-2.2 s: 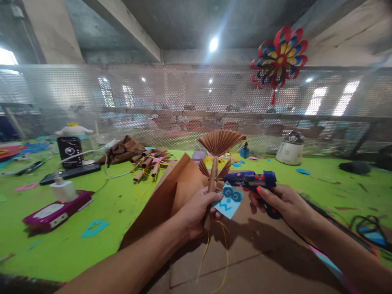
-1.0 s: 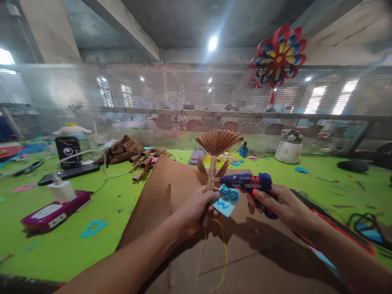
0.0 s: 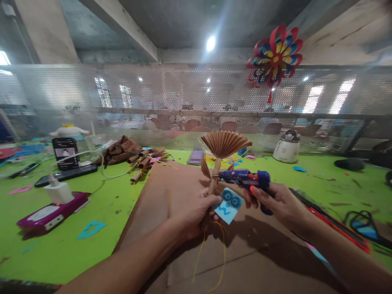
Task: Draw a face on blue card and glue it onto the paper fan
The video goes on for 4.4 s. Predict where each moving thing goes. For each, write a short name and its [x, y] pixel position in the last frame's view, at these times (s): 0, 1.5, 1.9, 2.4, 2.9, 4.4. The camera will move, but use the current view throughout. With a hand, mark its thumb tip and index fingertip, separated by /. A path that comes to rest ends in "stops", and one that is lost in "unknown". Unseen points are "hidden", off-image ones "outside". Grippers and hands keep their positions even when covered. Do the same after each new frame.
brown pleated paper fan with handle and yellow string: [216, 170] [194, 161] [197, 159] [196, 161] [217, 160] [222, 161]
blue card with drawn face: [228, 206] [212, 184] [215, 186] [219, 184] [220, 175] [219, 177]
blue hot glue gun: [249, 180] [245, 193] [274, 199] stops
left hand: [225, 199]/[220, 201] [209, 182]/[204, 184] [213, 184]/[209, 183] [205, 184]/[207, 190] [213, 194]/[223, 196] [218, 185]/[222, 202]
right hand: [251, 189]/[252, 205] [260, 199]/[245, 189] [227, 191]/[227, 198] [226, 184]/[232, 196] [228, 176]/[231, 187] [226, 176]/[231, 190]

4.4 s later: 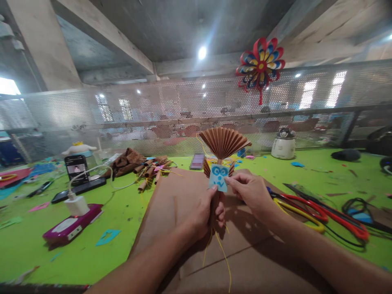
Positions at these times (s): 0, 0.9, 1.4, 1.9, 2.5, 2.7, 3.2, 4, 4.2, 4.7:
left hand: [218, 185]/[224, 200] [221, 190]/[222, 199] [220, 189]/[221, 203] [219, 188]/[224, 200] [225, 192]/[226, 208] [225, 194]/[226, 208] [223, 191]/[226, 208] [222, 190]/[227, 203] [223, 191]/[225, 209] [224, 192]/[226, 206]
right hand: [224, 176]/[230, 189] [224, 183]/[226, 193] [223, 184]/[225, 193] [223, 181]/[228, 195] [220, 183]/[222, 192] [220, 182]/[220, 189] [220, 182]/[223, 192] [221, 180]/[227, 194] [220, 180]/[227, 194] [220, 180]/[224, 192]

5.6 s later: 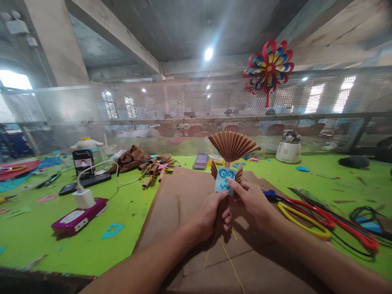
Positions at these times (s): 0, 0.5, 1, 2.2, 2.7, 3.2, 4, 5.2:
brown pleated paper fan with handle and yellow string: [227, 166] [218, 162] [227, 165] [215, 163] [215, 160] [202, 154] [196, 158] [190, 152]
blue card with drawn face: [225, 180] [218, 176] [223, 180] [213, 175] [213, 175] [204, 165] [200, 164] [195, 162]
left hand: [228, 191]/[232, 205] [220, 184]/[223, 203] [225, 188]/[229, 202] [217, 183]/[222, 195] [216, 182]/[221, 194] [208, 176]/[216, 180] [206, 169]/[216, 175] [202, 169]/[210, 174]
right hand: [227, 179]/[228, 192] [227, 183]/[228, 193] [238, 171]/[237, 177] [234, 183]/[232, 178] [230, 186]/[232, 189] [226, 195]/[221, 190] [211, 219]/[212, 226] [215, 217]/[220, 220]

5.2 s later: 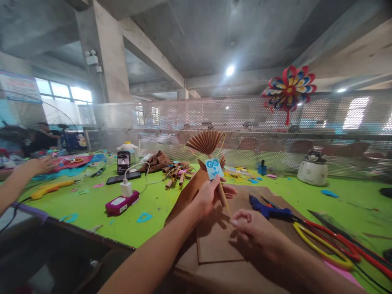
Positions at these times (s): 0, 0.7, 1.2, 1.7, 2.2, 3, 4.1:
brown pleated paper fan with handle and yellow string: [211, 161] [214, 160] [216, 159] [209, 163] [212, 160] [212, 159] [240, 171]
blue card with drawn face: [214, 169] [215, 170] [216, 169] [212, 170] [215, 169] [212, 168] [236, 183]
left hand: [220, 176]/[227, 182] [221, 176]/[226, 183] [220, 173]/[225, 184] [219, 176]/[225, 181] [221, 176]/[227, 182] [217, 173]/[222, 182] [238, 193]/[242, 205]
right hand: [229, 218]/[234, 223] [227, 243]/[227, 253] [226, 245]/[226, 257] [225, 216]/[221, 211] [220, 221]/[222, 234] [226, 235]/[235, 251] [270, 172]/[261, 179]

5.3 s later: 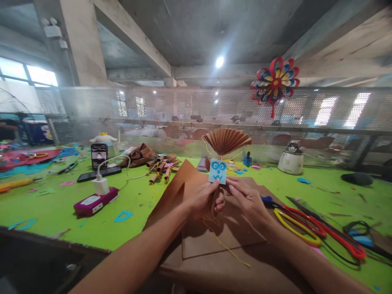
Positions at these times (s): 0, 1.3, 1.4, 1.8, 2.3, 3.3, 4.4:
brown pleated paper fan with handle and yellow string: [219, 161] [218, 157] [216, 158] [212, 157] [210, 154] [205, 153] [209, 160]
blue card with drawn face: [217, 171] [217, 169] [216, 169] [213, 168] [211, 164] [205, 161] [210, 167]
left hand: [221, 180]/[222, 197] [222, 178]/[227, 192] [220, 177]/[226, 193] [217, 175]/[220, 193] [215, 171]/[217, 189] [210, 166]/[214, 183] [200, 159]/[204, 163]

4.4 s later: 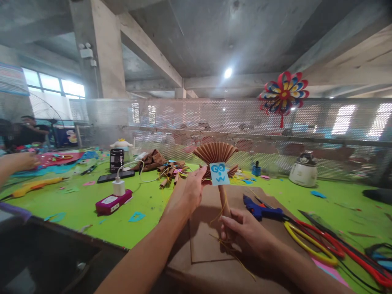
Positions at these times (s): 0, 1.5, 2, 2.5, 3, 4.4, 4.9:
brown pleated paper fan with handle and yellow string: [218, 167] [231, 162] [226, 161] [230, 163] [218, 156] [171, 143] hidden
blue card with drawn face: [219, 174] [231, 166] [226, 168] [229, 172] [220, 165] [170, 145] hidden
left hand: [210, 166]/[213, 170] [212, 181]/[216, 172] [232, 189]/[233, 188] [234, 192]/[236, 192] [227, 183]/[228, 183] [169, 149]/[170, 152] unknown
right hand: [222, 218]/[220, 225] [229, 206]/[225, 213] [226, 210]/[225, 222] [248, 186]/[246, 194] [224, 211]/[224, 218] [222, 225]/[224, 235] [221, 227]/[224, 234]

